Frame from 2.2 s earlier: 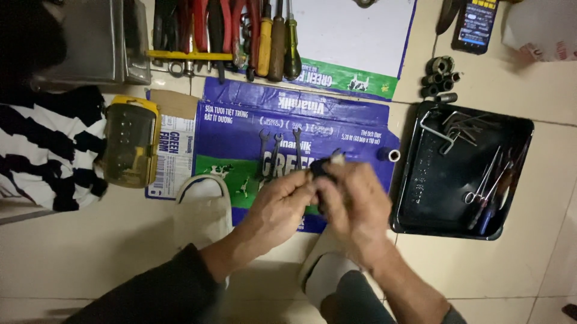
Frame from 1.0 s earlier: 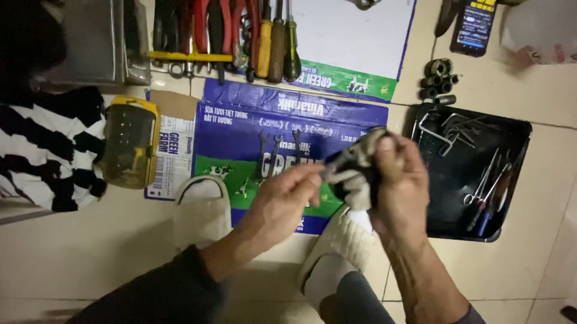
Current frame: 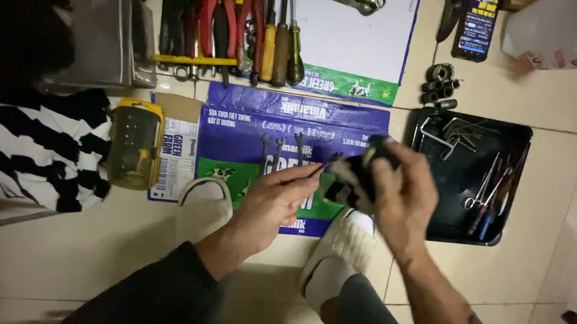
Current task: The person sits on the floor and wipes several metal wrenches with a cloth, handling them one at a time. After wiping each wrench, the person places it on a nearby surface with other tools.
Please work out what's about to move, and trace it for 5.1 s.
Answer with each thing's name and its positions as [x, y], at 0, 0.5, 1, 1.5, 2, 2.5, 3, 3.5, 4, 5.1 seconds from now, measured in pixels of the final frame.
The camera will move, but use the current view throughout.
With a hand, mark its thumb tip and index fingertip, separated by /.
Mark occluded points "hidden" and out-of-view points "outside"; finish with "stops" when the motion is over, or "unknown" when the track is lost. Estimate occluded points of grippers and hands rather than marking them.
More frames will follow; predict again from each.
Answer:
black and white striped rag: [359, 176] [343, 178] [333, 211] [364, 54] [390, 73] [325, 238] [327, 211] [344, 212] [350, 206] [331, 180]
small open-ended steel wrench: [319, 168] [319, 185] [319, 178] [355, 7] hidden hidden hidden hidden hidden hidden
thin dark open-ended wrench: [299, 152] [299, 152] [299, 152] [299, 152] [299, 152] [299, 152] [299, 152] [298, 161] [296, 167] [317, 191]
left hand: [319, 184]/[320, 171] [318, 189]/[327, 183] [312, 180]/[314, 187] [277, 184]/[275, 187] [269, 186]/[258, 190] [265, 189]/[255, 189] [310, 179]/[290, 175] [290, 182]/[283, 184] [297, 191]/[292, 183] [314, 200]/[319, 197]
right hand: [373, 163]/[382, 146] [346, 176]/[351, 167] [336, 168]/[331, 169] [390, 4]/[386, 8] [411, 20]/[406, 36] [326, 235]/[328, 213] [333, 226]/[328, 202] [345, 212]/[350, 189] [348, 207]/[358, 175] [326, 189]/[330, 175]

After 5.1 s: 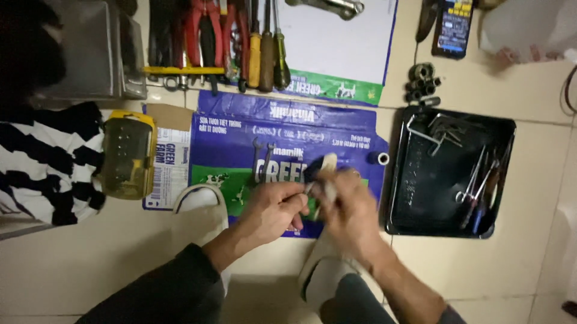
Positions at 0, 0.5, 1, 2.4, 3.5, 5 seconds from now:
black and white striped rag: [323, 178] [320, 188] [356, 163] [331, 187] [335, 181] [320, 229]
thin dark open-ended wrench: [308, 188] [312, 186] [315, 183] [315, 191] [314, 186] [289, 170]
left hand: [308, 199]/[313, 196] [308, 197]/[315, 185] [303, 200]/[313, 185] [306, 203]/[319, 204] [308, 194]/[314, 211] [304, 189]/[310, 177]
right hand: [319, 187]/[322, 173] [321, 192]/[320, 176] [344, 170]/[350, 154] [320, 188]/[323, 173] [339, 186]/[334, 167] [311, 214]/[320, 202]

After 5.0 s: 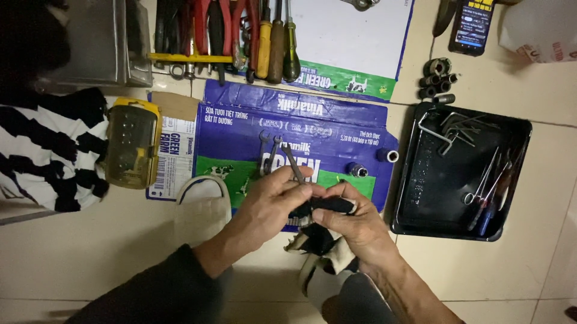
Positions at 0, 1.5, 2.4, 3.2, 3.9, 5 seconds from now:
black and white striped rag: [325, 229] [316, 189] [312, 195] [348, 179] [384, 177] [346, 186]
thin dark open-ended wrench: [296, 169] hidden [318, 168] [327, 185] [318, 180] [316, 184]
left hand: [310, 188]/[316, 176] [300, 161]/[306, 207] [303, 177]/[317, 175] [321, 192]/[328, 184] [304, 184]/[318, 193] [297, 175]/[312, 192]
right hand: [316, 213]/[326, 202] [309, 192]/[316, 179] [314, 194]/[317, 178] [347, 170]/[349, 154] [386, 155]/[396, 145] [338, 184]/[336, 165]

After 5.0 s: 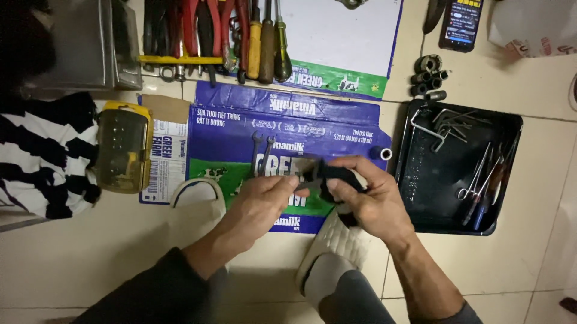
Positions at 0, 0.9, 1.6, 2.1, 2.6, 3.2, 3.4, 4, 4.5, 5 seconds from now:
black and white striped rag: [339, 184] [332, 220] [341, 164] [312, 182] [312, 182] [312, 182] [312, 182] [313, 187] [317, 210] [315, 191]
thin dark open-ended wrench: [308, 184] [298, 169] [305, 167] [310, 170] [341, 2] hidden hidden hidden hidden hidden
left hand: [290, 175]/[305, 192] [311, 177]/[322, 183] [299, 179]/[308, 180] [302, 175]/[305, 183] [265, 182]/[263, 179] [262, 182]/[246, 174] [263, 183]/[246, 176] [264, 191]/[252, 185] [262, 177]/[249, 171] [254, 173]/[247, 171]
right hand: [329, 183]/[328, 164] [333, 190]/[339, 178] [341, 162]/[350, 142] [320, 159]/[315, 157] [371, 4]/[370, 1] [327, 173]/[332, 150] [312, 212]/[325, 173] [317, 193]/[314, 166] [338, 201]/[317, 182] [326, 180]/[319, 173]

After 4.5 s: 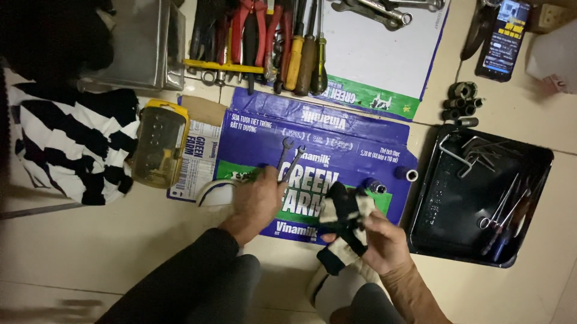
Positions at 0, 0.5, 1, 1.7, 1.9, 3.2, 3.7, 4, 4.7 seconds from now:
black and white striped rag: [344, 227] [342, 207] [336, 195] [365, 189] [380, 170] [324, 217] [328, 217] [357, 220] [367, 233]
left hand: [287, 186]/[275, 179] [281, 181]/[273, 179] [330, 194]/[321, 194] [314, 196]/[317, 170] [310, 184]/[310, 191] [314, 184]/[318, 180] [336, 222]/[336, 228] [321, 215]/[323, 217] [278, 179]/[270, 182]
right hand: [366, 221]/[347, 199] [354, 197]/[347, 189] [367, 182]/[354, 183] [412, 190]/[415, 180] [442, 172]/[448, 150] [340, 250]/[338, 247] [327, 238]/[336, 200] [355, 226]/[352, 202] [393, 222]/[352, 199]

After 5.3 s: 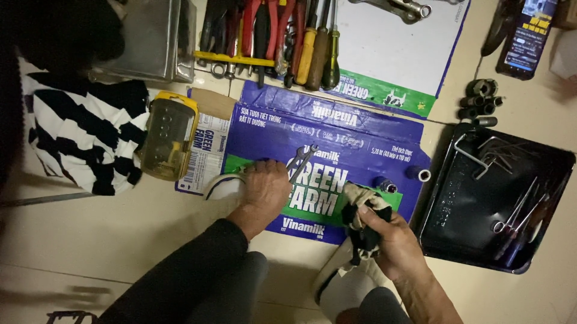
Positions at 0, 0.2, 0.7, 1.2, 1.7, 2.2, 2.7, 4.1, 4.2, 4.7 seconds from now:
black and white striped rag: [364, 219] [365, 217] [367, 212] [386, 188] [367, 175] [366, 179] [390, 193] [361, 209] [350, 207] [413, 190]
grey open-ended wrench: [293, 161] [290, 160] [289, 162] [306, 170] [358, 192] [363, 194] [375, 199] [355, 188] [359, 188] [381, 190]
left hand: [279, 177]/[275, 175] [278, 178]/[275, 174] [273, 174]/[274, 175] [307, 183]/[306, 184] [340, 207]/[347, 204] [340, 206]/[346, 201] [343, 206]/[356, 200] [335, 184]/[340, 195] [337, 185]/[336, 204] [343, 175]/[348, 209]
right hand: [360, 209]/[357, 206] [361, 206]/[356, 201] [364, 202]/[365, 188] [377, 182]/[388, 160] [367, 192]/[363, 168] [379, 196]/[371, 174] [379, 190]/[383, 181] [363, 205]/[377, 176] [362, 216]/[353, 186] [409, 174]/[413, 160]

